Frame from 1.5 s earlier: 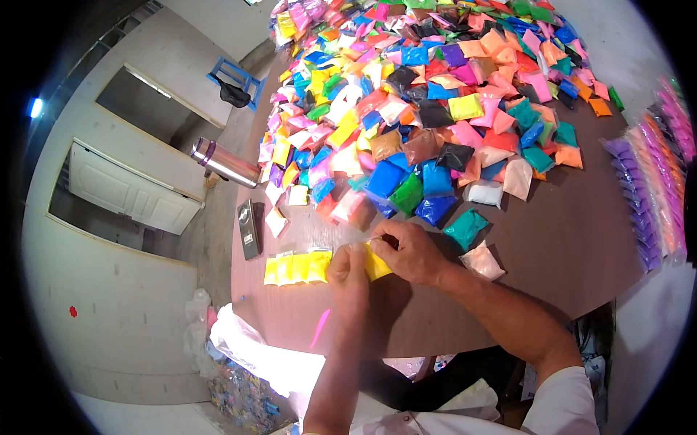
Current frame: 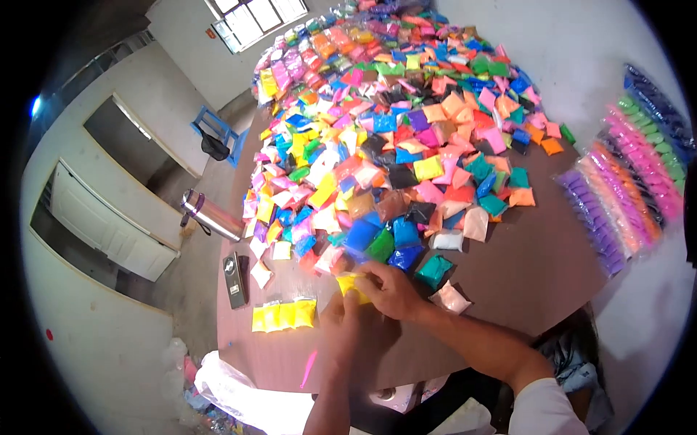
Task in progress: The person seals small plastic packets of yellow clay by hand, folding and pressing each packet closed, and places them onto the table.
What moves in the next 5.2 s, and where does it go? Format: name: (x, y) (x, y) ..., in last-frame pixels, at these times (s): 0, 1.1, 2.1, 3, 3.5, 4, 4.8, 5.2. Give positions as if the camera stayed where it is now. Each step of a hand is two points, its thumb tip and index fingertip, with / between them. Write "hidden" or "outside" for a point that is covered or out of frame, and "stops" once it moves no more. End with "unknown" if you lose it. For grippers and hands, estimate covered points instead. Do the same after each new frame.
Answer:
yellow clay packet: (352, 287) (358, 370) (360, 370) (361, 383) (359, 383) (358, 376) (357, 369) (362, 367)
left hand: (352, 295)/(357, 292) (359, 390)/(363, 378) (355, 370)/(360, 364) (348, 370)/(357, 368) (344, 370)/(353, 367) (352, 372)/(359, 369) stops
right hand: (358, 280)/(358, 276) (373, 365)/(373, 354) (364, 371)/(367, 359) (364, 377)/(364, 370) (363, 374)/(364, 371) (364, 371)/(365, 367) (365, 373)/(366, 362) (369, 370)/(368, 360)

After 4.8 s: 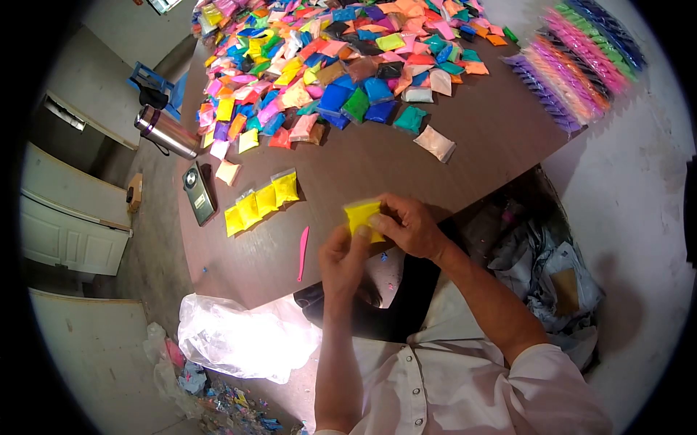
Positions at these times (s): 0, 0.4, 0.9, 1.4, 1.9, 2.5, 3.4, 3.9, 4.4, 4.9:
yellow clay packet: (364, 221) (369, 218) (355, 223) (362, 224) (364, 227) (366, 242) (381, 328) (387, 317) stops
left hand: (360, 226)/(367, 227) (360, 230)/(363, 228) (345, 226)/(351, 224) (351, 226)/(352, 239) (345, 224)/(355, 232) (343, 235)/(352, 239) (367, 321)/(370, 321) (367, 310)/(374, 311) (377, 309)/(380, 313) (367, 299)/(380, 311)
right hand: (375, 220)/(370, 212) (379, 213)/(373, 208) (388, 205)/(377, 203) (373, 219)/(373, 213) (369, 224)/(375, 217) (369, 245)/(371, 231) (382, 333)/(384, 330) (391, 318)/(390, 319) stops

